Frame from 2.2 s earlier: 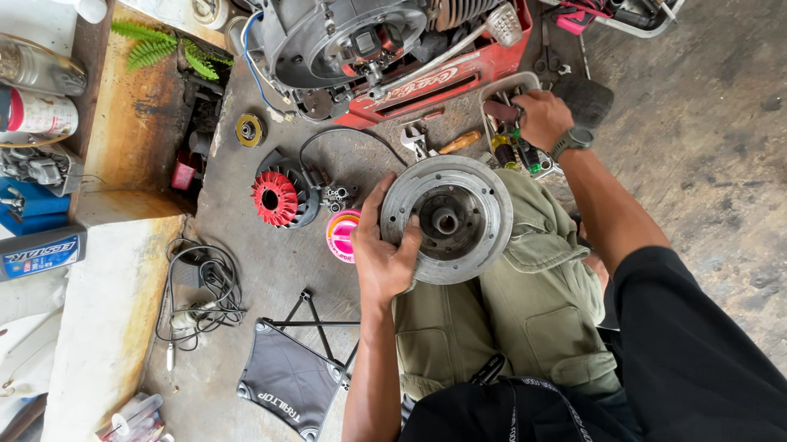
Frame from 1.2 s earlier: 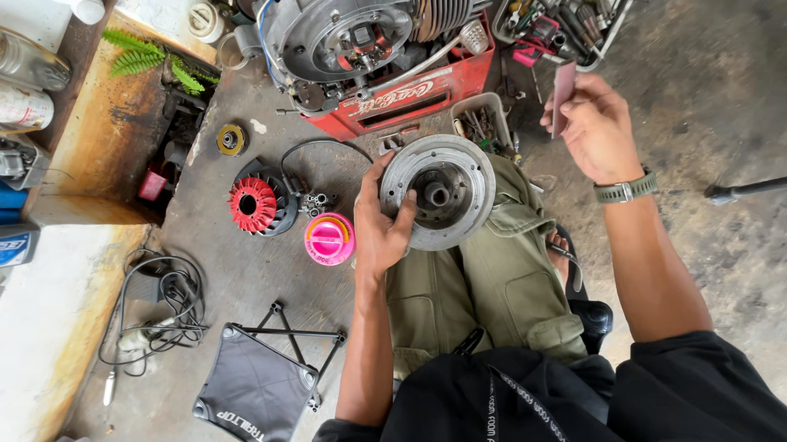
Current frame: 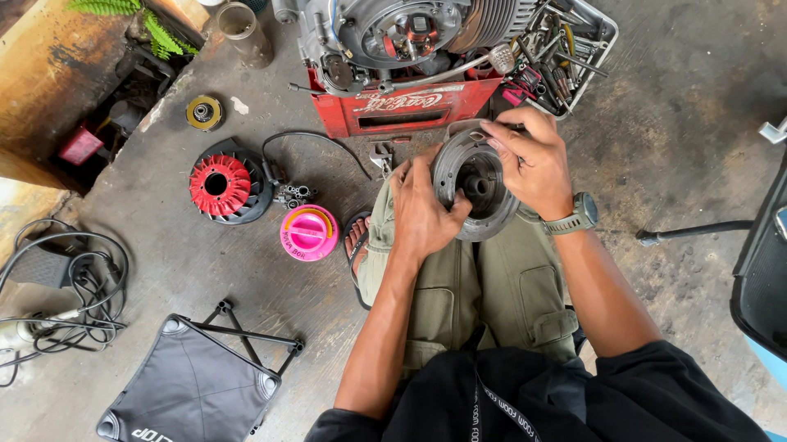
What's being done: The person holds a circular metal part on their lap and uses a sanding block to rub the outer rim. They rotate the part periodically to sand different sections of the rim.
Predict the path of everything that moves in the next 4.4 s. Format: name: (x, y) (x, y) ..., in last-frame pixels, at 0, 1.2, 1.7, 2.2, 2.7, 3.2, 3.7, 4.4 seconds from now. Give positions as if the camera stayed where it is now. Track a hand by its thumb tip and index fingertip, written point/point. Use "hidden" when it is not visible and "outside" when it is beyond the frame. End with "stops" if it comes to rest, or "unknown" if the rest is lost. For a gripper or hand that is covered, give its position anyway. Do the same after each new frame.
round silver metal flywheel: (475, 184) (483, 187) (489, 194) stops
maroon sanding block: (498, 128) (498, 129) (529, 122) (567, 188) (563, 194) (555, 219) (555, 204) (550, 223)
left hand: (461, 198)/(441, 148) (468, 197)/(447, 147) (469, 200)/(456, 143) (467, 174)/(475, 132) (487, 165)/(481, 135) (489, 162)/(474, 139) stops
right hand: (496, 135)/(485, 124) (491, 133)/(487, 130) (527, 120)/(519, 121) (568, 175)/(574, 166) (551, 180)/(555, 169) (548, 190)/(546, 185) (548, 178)/(554, 179) (543, 185)/(549, 184)

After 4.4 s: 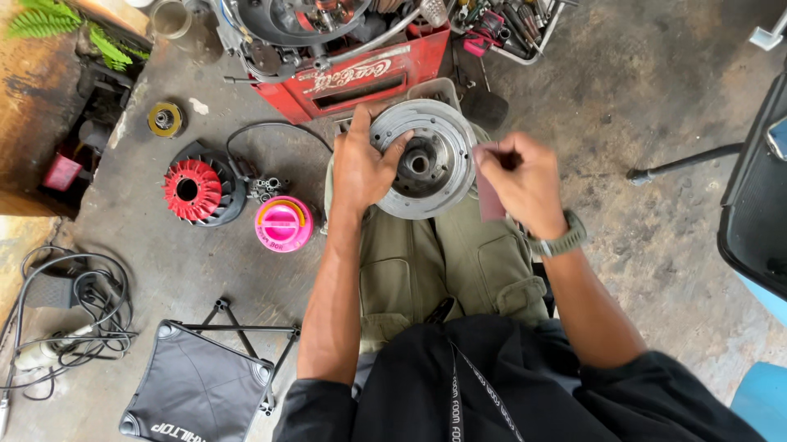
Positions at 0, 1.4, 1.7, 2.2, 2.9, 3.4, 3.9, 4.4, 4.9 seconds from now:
maroon sanding block: (489, 184) (482, 175) (487, 165) (520, 181) (476, 204) (465, 199) (462, 213) stops
left hand: (410, 134)/(388, 107) (405, 141)/(379, 125) (406, 136)/(381, 114) (435, 132)/(436, 98) (430, 122)/(418, 83) stops
right hand: (476, 145)/(483, 142) (476, 147)/(485, 151) (478, 143)/(489, 144) (522, 158)/(542, 144) (487, 179)/(489, 174) (473, 182)/(469, 186) (480, 189)/(477, 186) (485, 188)/(477, 195) (480, 196)/(473, 192)

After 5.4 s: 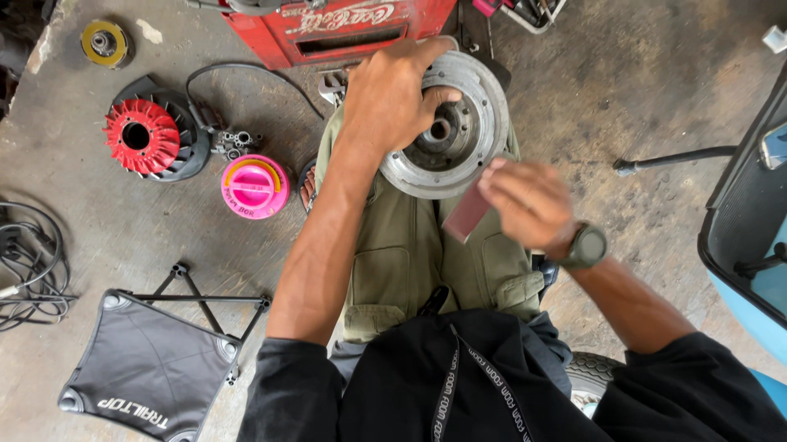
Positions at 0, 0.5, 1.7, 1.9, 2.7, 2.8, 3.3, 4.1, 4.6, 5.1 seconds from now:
maroon sanding block: (473, 204) (476, 202) (487, 195) (483, 201) (484, 199) (464, 223) (466, 221) (465, 228) (472, 222) (461, 224)
left hand: (458, 93)/(448, 44) (458, 98)/(450, 46) (457, 105)/(455, 52) (458, 102)/(455, 50) (460, 104)/(455, 54) (455, 102)/(458, 47) (456, 102)/(457, 49) (456, 105)/(464, 52) (455, 104)/(462, 51) (461, 107)/(471, 58)
right hand: (490, 185)/(491, 187) (489, 184)/(492, 184) (494, 190)/(493, 185) (486, 204)/(484, 193) (491, 198)/(489, 190) (491, 198)/(485, 192) (488, 192)/(489, 187) (487, 207)/(482, 199) (494, 199)/(491, 193) (476, 209)/(476, 206)

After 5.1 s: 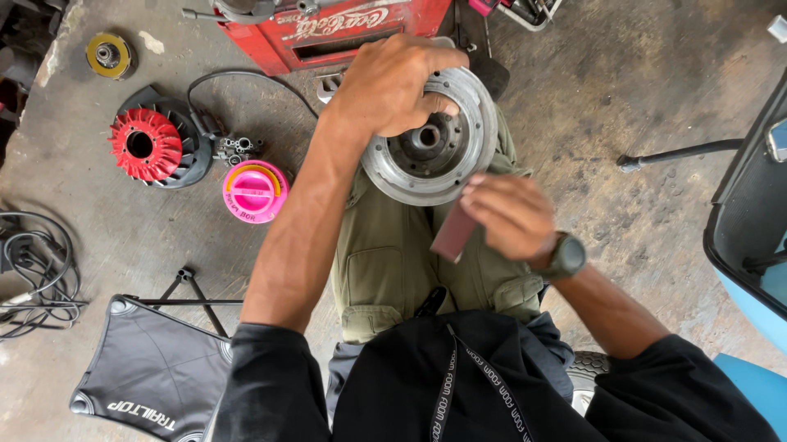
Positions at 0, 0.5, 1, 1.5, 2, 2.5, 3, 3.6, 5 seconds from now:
maroon sanding block: (457, 223) (461, 215) (461, 212) (452, 218) (433, 228) (438, 229) (443, 223) (442, 229) (472, 204)
left hand: (455, 106)/(463, 56) (450, 91)/(417, 43) (450, 90)/(443, 38) (444, 89)/(431, 38) (446, 91)/(434, 39) (444, 92)/(432, 40) (444, 94)/(432, 41) (447, 96)/(438, 39) (449, 106)/(442, 53)
right hand: (472, 208)/(472, 205) (473, 198)/(477, 198) (474, 195)/(469, 190) (463, 220)/(458, 207) (457, 204)/(446, 203) (465, 202)/(462, 199) (466, 203)/(467, 202) (465, 199)/(457, 200) (475, 226)/(474, 196)

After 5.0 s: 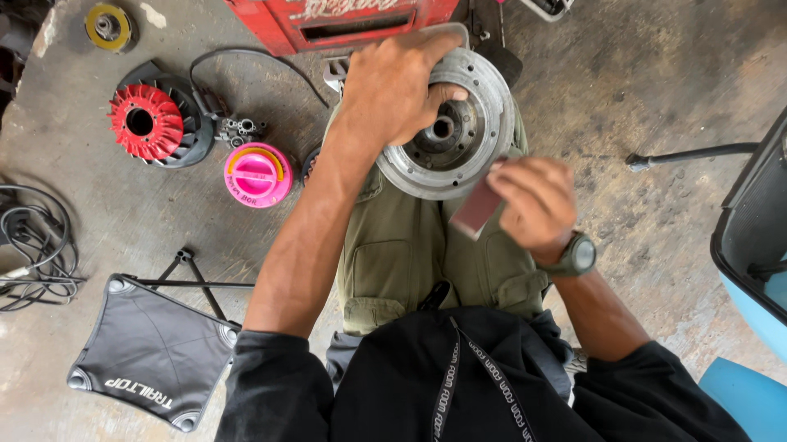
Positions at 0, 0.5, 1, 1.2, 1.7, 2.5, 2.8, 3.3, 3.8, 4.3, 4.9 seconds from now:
maroon sanding block: (481, 201) (475, 213) (470, 226) (462, 224) (468, 221) (467, 226) (461, 231) (470, 224) (477, 221) (481, 216) (476, 222)
right hand: (483, 224)/(483, 193) (478, 223)/(478, 197) (474, 200)/(475, 197) (483, 194)/(480, 194) (487, 197)/(491, 193) (488, 200)/(490, 197) (480, 205)/(481, 206) (494, 200)/(493, 196) (488, 198)/(496, 195) (486, 193)/(496, 194) (495, 194)/(493, 196)

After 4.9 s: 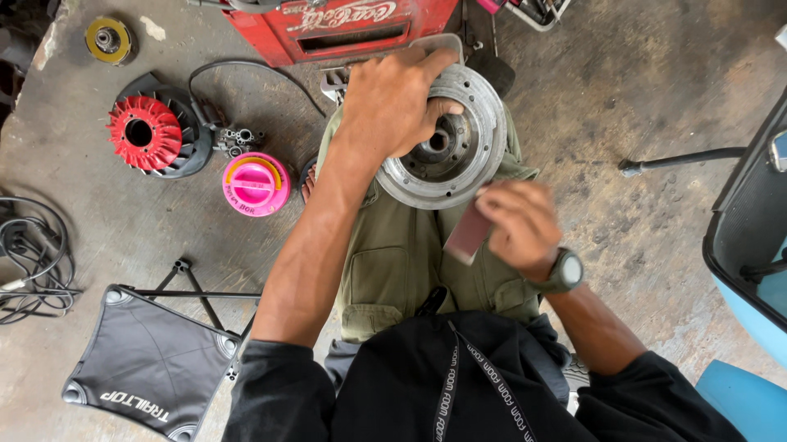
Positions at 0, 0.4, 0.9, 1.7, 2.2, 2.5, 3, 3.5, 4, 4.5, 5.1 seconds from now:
maroon sanding block: (472, 227) (485, 211) (472, 227) (467, 230) (461, 229) (455, 228) (461, 223) (477, 205) (476, 210) (472, 219) (476, 210)
left hand: (459, 110)/(451, 55) (458, 112)/(449, 60) (457, 114)/(450, 61) (459, 111)/(450, 61) (465, 113)/(472, 66) (465, 117)/(469, 70) (471, 113)/(448, 49) stops
right hand: (490, 200)/(488, 202) (489, 209)/(485, 199) (473, 203)/(480, 203) (473, 202)/(479, 201) (477, 203)/(479, 201) (476, 204)/(476, 202) (474, 200)/(484, 197) (473, 191)/(483, 190) (468, 211)/(479, 198) (472, 208)/(476, 201) (483, 190)/(485, 191)

